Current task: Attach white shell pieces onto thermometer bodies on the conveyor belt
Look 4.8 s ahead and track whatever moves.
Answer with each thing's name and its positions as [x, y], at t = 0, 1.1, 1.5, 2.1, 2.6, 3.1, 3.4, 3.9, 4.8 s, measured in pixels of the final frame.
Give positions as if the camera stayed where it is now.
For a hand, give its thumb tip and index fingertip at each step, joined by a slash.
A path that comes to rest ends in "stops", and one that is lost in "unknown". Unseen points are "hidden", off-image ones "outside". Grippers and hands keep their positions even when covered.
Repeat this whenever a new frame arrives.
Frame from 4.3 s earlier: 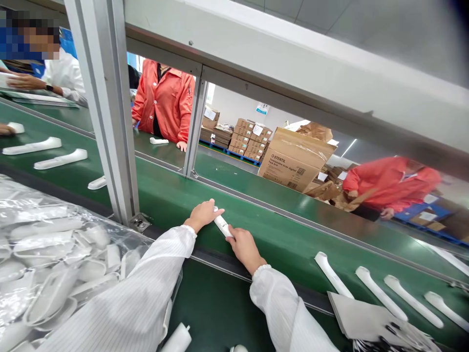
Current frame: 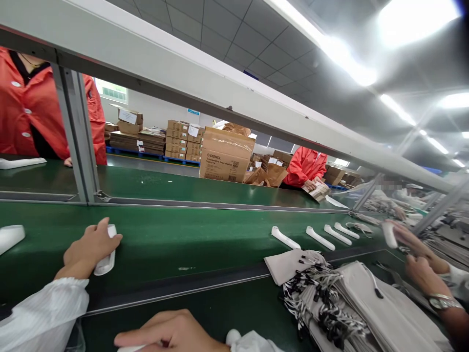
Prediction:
white thermometer body: [107, 252] [142, 259] [149, 246] [211, 244] [204, 255] stops
white thermometer body: [9, 238] [9, 238] [9, 238] [96, 263] [107, 261] [110, 268] [120, 266] [165, 245] [208, 259]
white thermometer body: hidden outside outside outside outside outside outside [97, 239] [126, 252]
white shell piece: hidden hidden hidden outside [234, 351] [138, 270] [144, 269] [181, 246] [219, 264]
left hand: [120, 229]/[108, 222] [143, 234]/[136, 235] [128, 225]/[120, 223] [110, 237]/[103, 228] [121, 236]/[113, 234] [134, 234]/[125, 239] [142, 236]/[133, 240] [115, 227]/[104, 227] [131, 233]/[122, 232]

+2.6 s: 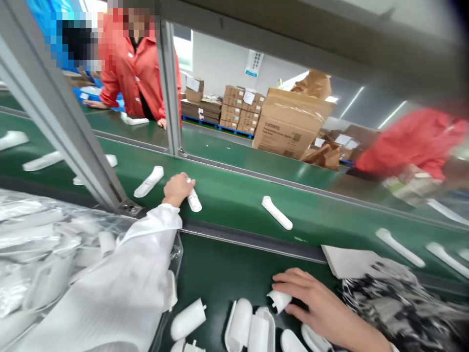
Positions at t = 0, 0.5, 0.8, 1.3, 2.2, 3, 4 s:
white thermometer body: [193, 198] [198, 202] [202, 203] [233, 198] [286, 222] stops
white thermometer body: [149, 181] [149, 181] [149, 181] [178, 181] [197, 196] [210, 202] [351, 228]
white thermometer body: [107, 162] [107, 162] [107, 162] [107, 162] [107, 162] [107, 162] [199, 196]
white shell piece: [281, 298] [208, 211] [212, 211] [240, 203] [296, 230] stops
white shell piece: hidden hidden hidden hidden [297, 307] [217, 211] hidden
left hand: [193, 182]/[187, 180] [202, 183]/[195, 185] [207, 186]/[200, 188] [190, 174]/[183, 173] [200, 182]/[194, 180] [212, 187]/[206, 187] [199, 180]/[188, 177]
right hand: [290, 303]/[270, 293] [207, 213]/[208, 206] [210, 216]/[210, 204] [238, 205]/[239, 196] [298, 290]/[287, 291] [218, 215]/[214, 205] [290, 317]/[275, 303]

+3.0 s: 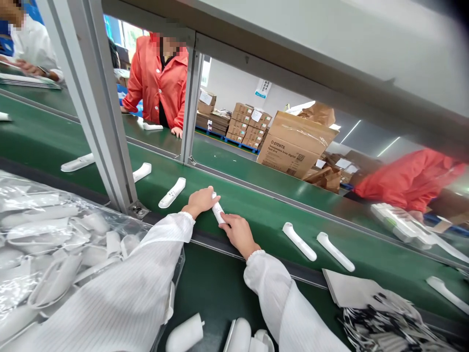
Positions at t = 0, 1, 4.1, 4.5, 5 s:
white thermometer body: [218, 210] [394, 257] stops
white thermometer body: [172, 193] [212, 204] [323, 238] stops
white thermometer body: [141, 172] [141, 172] [236, 205] [242, 211] [261, 216]
white shell piece: hidden hidden hidden [264, 297] [266, 282]
white shell piece: hidden hidden hidden [270, 308] [260, 294]
left hand: [219, 195]/[213, 195] [207, 187]/[196, 183] [220, 188]/[215, 190] [227, 196]/[222, 195] [236, 199]/[231, 198]
right hand: [222, 224]/[220, 213] [292, 339]/[276, 322] unknown

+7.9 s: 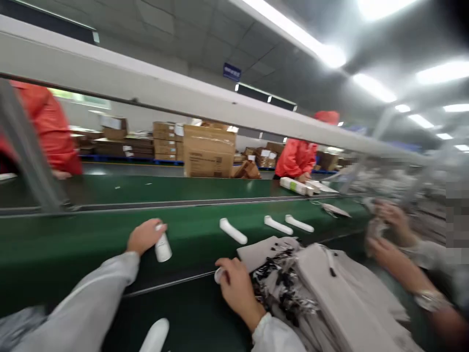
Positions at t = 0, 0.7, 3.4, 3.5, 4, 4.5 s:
white thermometer body: [162, 244] [180, 242] [241, 226] stops
white thermometer body: hidden outside [147, 244] [155, 248] [185, 231] [212, 234]
white thermometer body: hidden [45, 247] [45, 247] [45, 247] [45, 247] [58, 263]
white shell piece: [220, 275] [182, 258] hidden hidden hidden hidden
left hand: [164, 225]/[161, 228] [178, 227]/[174, 230] [151, 228]/[143, 237] [154, 229]/[147, 237] [102, 236]/[95, 231] [86, 242]/[77, 245]
right hand: [227, 276]/[216, 265] [181, 266]/[175, 256] [145, 271]/[150, 259] [152, 269]/[152, 260] [190, 237]/[187, 228] outside

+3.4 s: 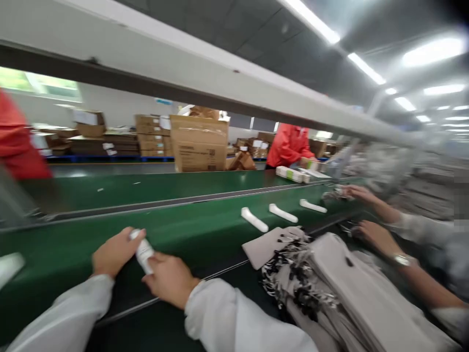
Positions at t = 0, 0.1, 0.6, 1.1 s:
white thermometer body: [144, 252] [153, 256] [186, 233] [217, 234]
white thermometer body: [9, 267] [9, 267] [9, 267] [23, 297]
left hand: [146, 233]/[138, 244] [150, 233]/[142, 243] [88, 248]/[79, 242] [69, 257]/[59, 260]
right hand: [145, 283]/[149, 268] [151, 279]/[151, 269] [191, 238]/[187, 229] outside

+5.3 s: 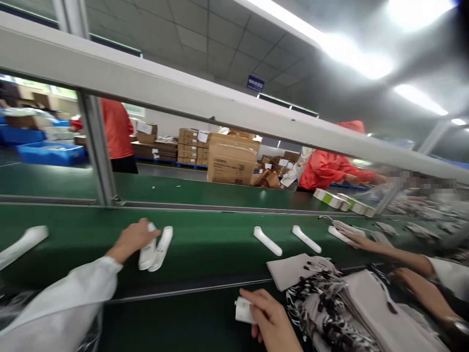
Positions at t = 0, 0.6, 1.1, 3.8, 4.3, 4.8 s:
white thermometer body: hidden [205, 256] [218, 255] [270, 251] stops
white thermometer body: [23, 246] [23, 246] [23, 246] [23, 246] [159, 258] [166, 258]
white shell piece: [245, 311] [220, 259] [223, 263] hidden hidden hidden
right hand: [252, 309]/[238, 294] [221, 263]/[215, 253] [223, 267]/[218, 256] unknown

